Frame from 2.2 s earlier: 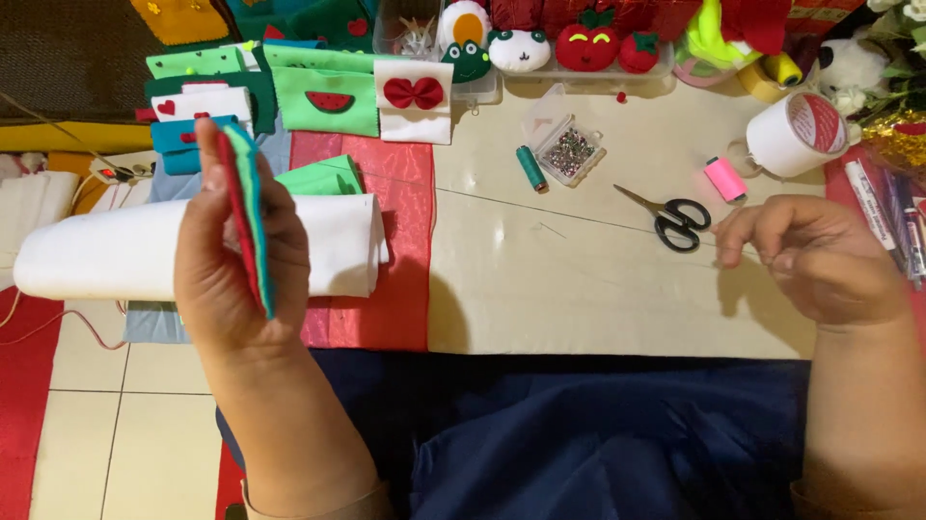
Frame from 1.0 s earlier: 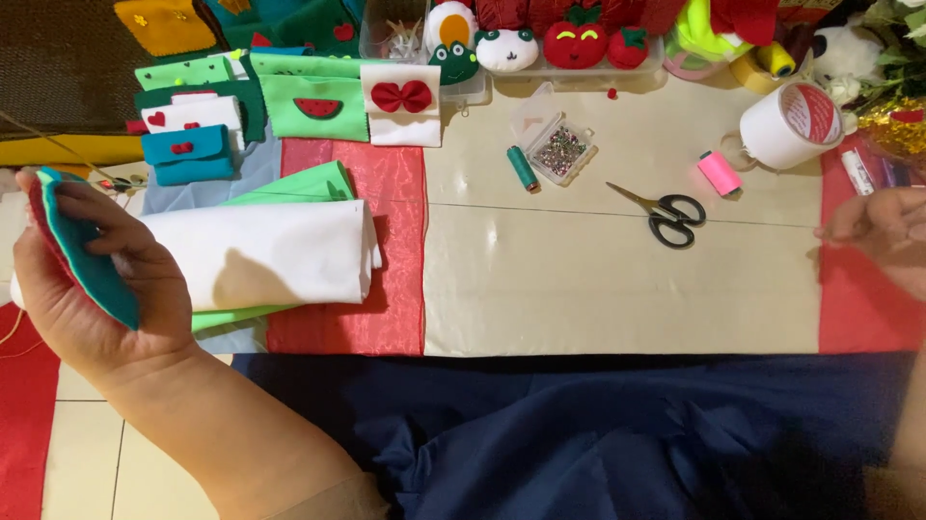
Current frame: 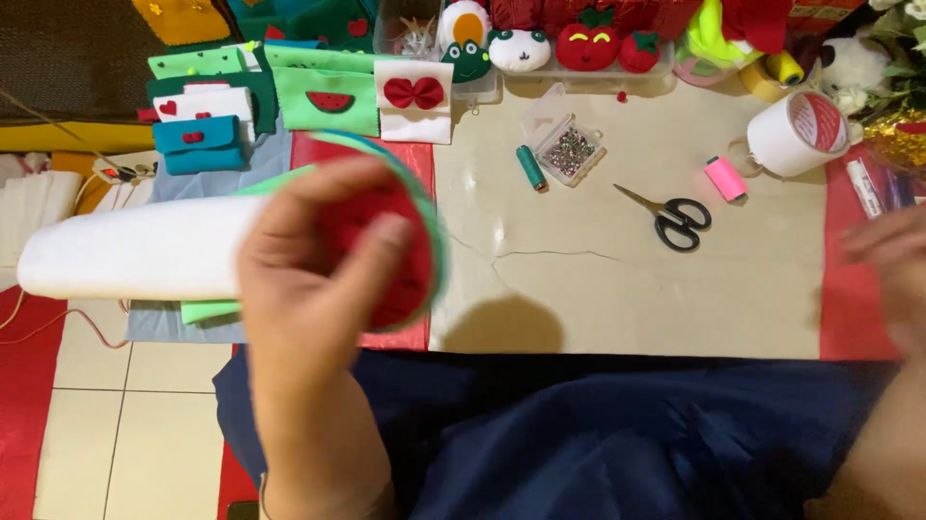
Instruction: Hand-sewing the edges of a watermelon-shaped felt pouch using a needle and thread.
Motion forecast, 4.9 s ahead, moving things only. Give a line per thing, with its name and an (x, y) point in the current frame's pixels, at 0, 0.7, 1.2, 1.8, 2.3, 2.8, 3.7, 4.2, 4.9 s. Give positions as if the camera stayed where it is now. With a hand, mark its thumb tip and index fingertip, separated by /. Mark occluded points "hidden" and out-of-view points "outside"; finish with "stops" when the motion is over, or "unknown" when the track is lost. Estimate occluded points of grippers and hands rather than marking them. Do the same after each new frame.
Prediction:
watermelon-shaped felt pouch: (379, 231) (605, 310) (585, 297) (606, 314) (609, 313) (546, 293) (550, 326) (550, 325) (556, 337)
sewing needle with green thread: (845, 254) hidden hidden hidden hidden (603, 318) (612, 388) stops
left hand: (399, 227)/(371, 173) (646, 368)/(642, 338) (627, 360)/(615, 332) (638, 364)/(638, 347) (633, 354)/(638, 345) (598, 313)/(593, 315) (586, 330)/(596, 299) (587, 332)/(597, 302) (596, 353)/(603, 326)
right hand: (898, 242)/(872, 261) (633, 374)/(656, 353) (619, 357)/(647, 356) (630, 364)/(655, 350) (635, 359)/(651, 346) (603, 348)/(628, 326) (624, 386)/(647, 415) (622, 390)/(646, 416) (614, 389)/(637, 415)

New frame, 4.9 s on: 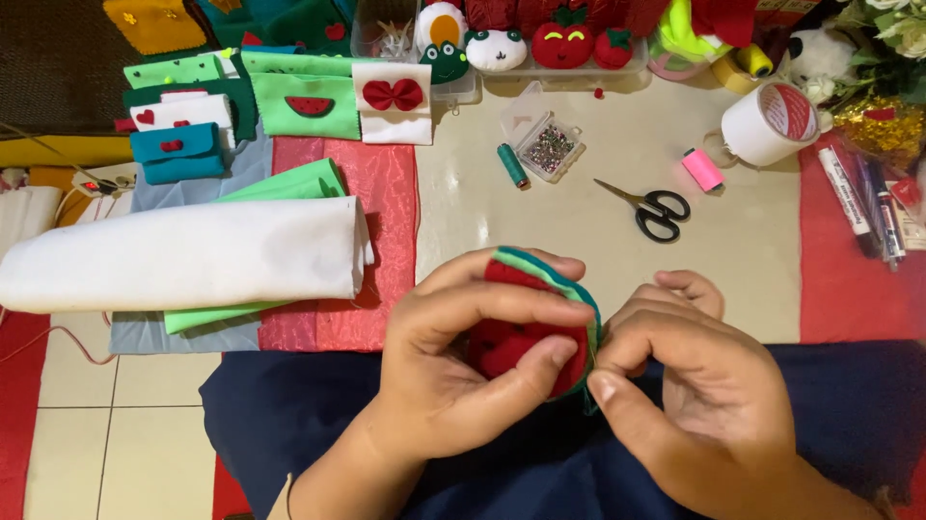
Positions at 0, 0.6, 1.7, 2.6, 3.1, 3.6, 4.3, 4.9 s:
watermelon-shaped felt pouch: (532, 326) (533, 325) (535, 338) (514, 341) (513, 347) (538, 335) (545, 356) (549, 358)
sewing needle with green thread: (590, 373) (582, 366) (602, 284) hidden hidden hidden hidden hidden
left hand: (571, 340)/(577, 314) (575, 336)/(576, 314) (565, 353)/(572, 314) (538, 347)/(545, 294) (539, 355)/(551, 296) (556, 345)/(539, 240) (576, 357)/(566, 321) (579, 360)/(566, 329)
right hand: (594, 377)/(616, 401) (569, 374)/(599, 396) (686, 229)/(675, 243) unknown

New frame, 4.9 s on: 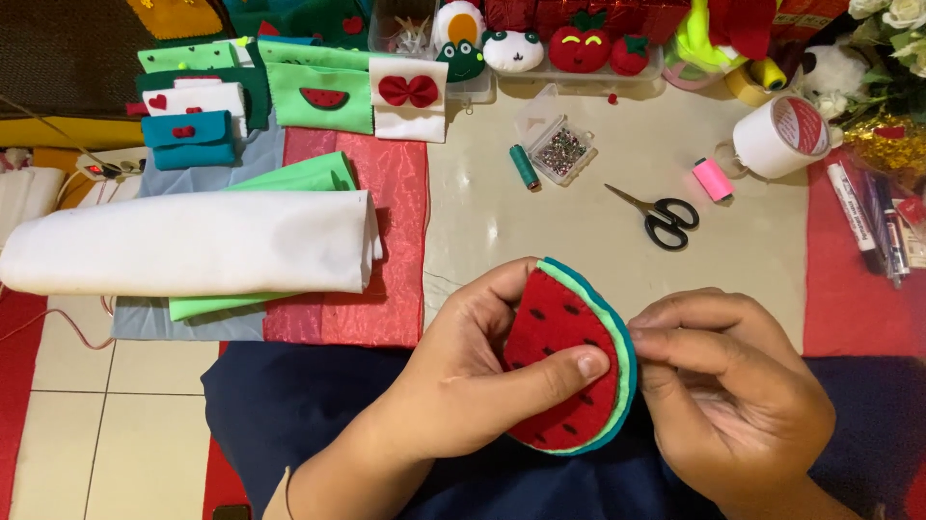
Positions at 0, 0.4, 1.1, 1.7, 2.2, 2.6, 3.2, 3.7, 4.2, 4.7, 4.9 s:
watermelon-shaped felt pouch: (569, 357) (571, 360) (573, 368) (576, 372) (571, 370) (573, 371) (571, 372) (573, 375) (572, 371) stops
left hand: (599, 359)/(586, 328) (604, 364)/(588, 330) (607, 373)/(586, 337) (609, 379)/(588, 339) (604, 375)/(587, 335) (607, 373)/(591, 335) (607, 371)/(585, 331) (609, 378)/(588, 338) (607, 373)/(587, 331) stops
right hand: (638, 336)/(634, 336) (640, 335)/(632, 338) (639, 350)/(638, 348) (639, 361)/(638, 349) (639, 347)/(637, 346) (641, 359)/(639, 349) (641, 366)/(644, 355) (643, 357)/(640, 352) (638, 357)/(638, 355) stops

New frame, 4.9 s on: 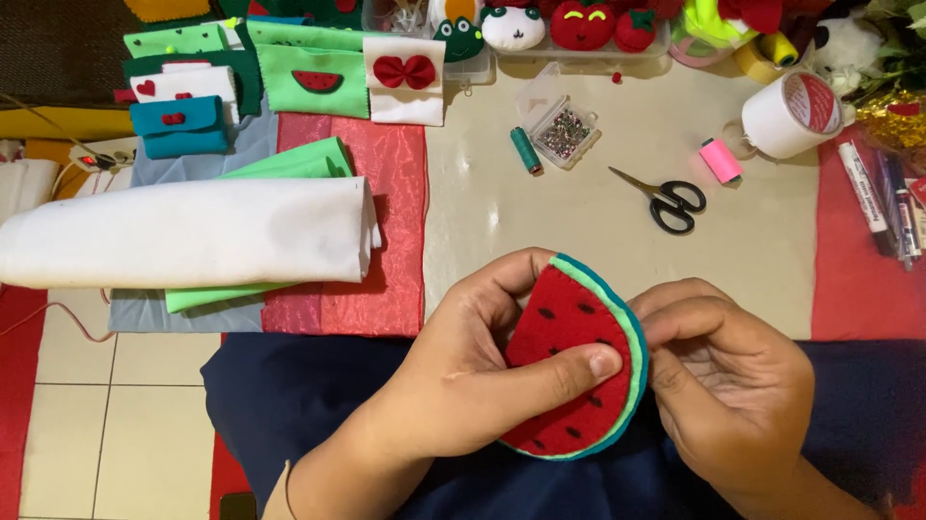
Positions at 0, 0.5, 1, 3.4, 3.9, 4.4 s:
watermelon-shaped felt pouch: (574, 357) (579, 352) (573, 346) (386, 248) (548, 339) (556, 344)
sewing needle with green thread: hidden hidden hidden hidden (640, 399) (622, 387)
left hand: (612, 359)/(587, 318) (616, 358)/(590, 316) (611, 345)/(582, 302) (409, 225)/(337, 206) (565, 328)/(512, 286) (575, 347)/(525, 298)
right hand: (641, 344)/(639, 340) (643, 356)/(688, 345) (660, 341)/(678, 318) unknown

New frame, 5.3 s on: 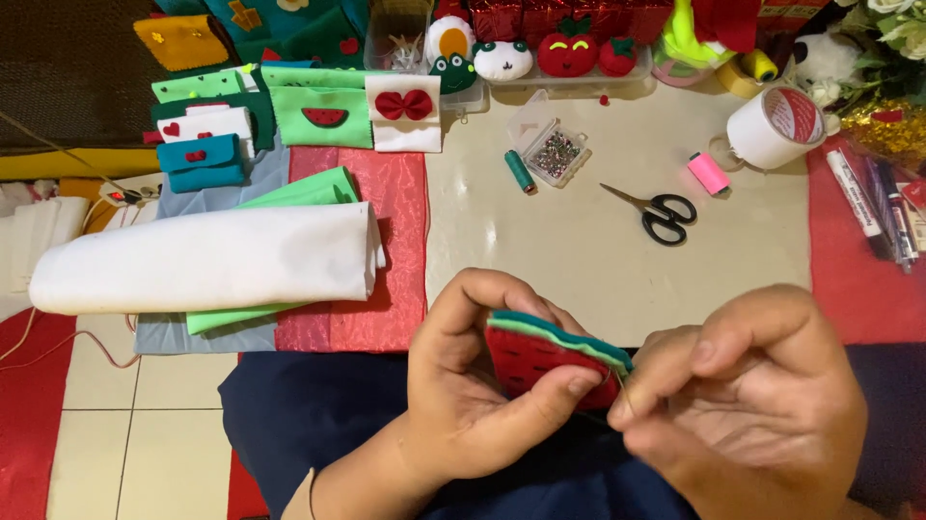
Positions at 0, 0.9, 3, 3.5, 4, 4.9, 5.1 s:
watermelon-shaped felt pouch: (557, 358) (580, 368) (564, 396) (568, 402) (562, 354) (572, 368) (573, 367)
sewing needle with green thread: (622, 387) (629, 331) hidden hidden hidden (628, 339) (630, 338)
left hand: (585, 381)/(538, 325) (597, 387)/(554, 329) (580, 413)/(567, 347) (592, 421)/(586, 357) (579, 352)/(565, 332) (593, 361)/(584, 341) (596, 364)/(587, 340)
right hand: (633, 424)/(711, 367) (658, 349)/(615, 346) unknown

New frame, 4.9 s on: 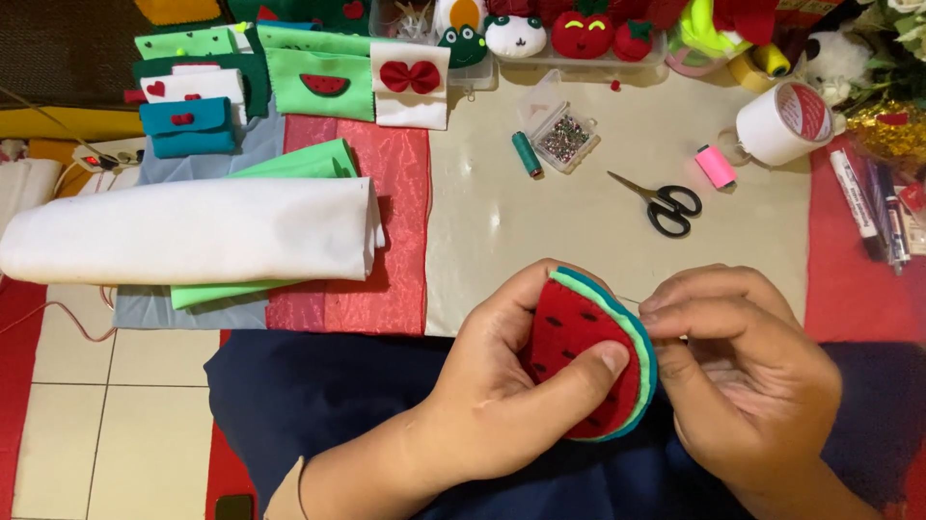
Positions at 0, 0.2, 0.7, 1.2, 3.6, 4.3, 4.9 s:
watermelon-shaped felt pouch: (592, 354) (592, 353) (596, 354) (594, 354) (431, 260) (531, 298) (571, 338)
sewing needle with green thread: (645, 326) (646, 326) (650, 333) hidden hidden hidden (630, 367)
left hand: (615, 348)/(605, 327) (618, 350)/(608, 326) (623, 351)/(608, 330) (624, 354)/(608, 328) (438, 248)/(438, 279) (548, 282)/(530, 259) (596, 337)/(572, 306)

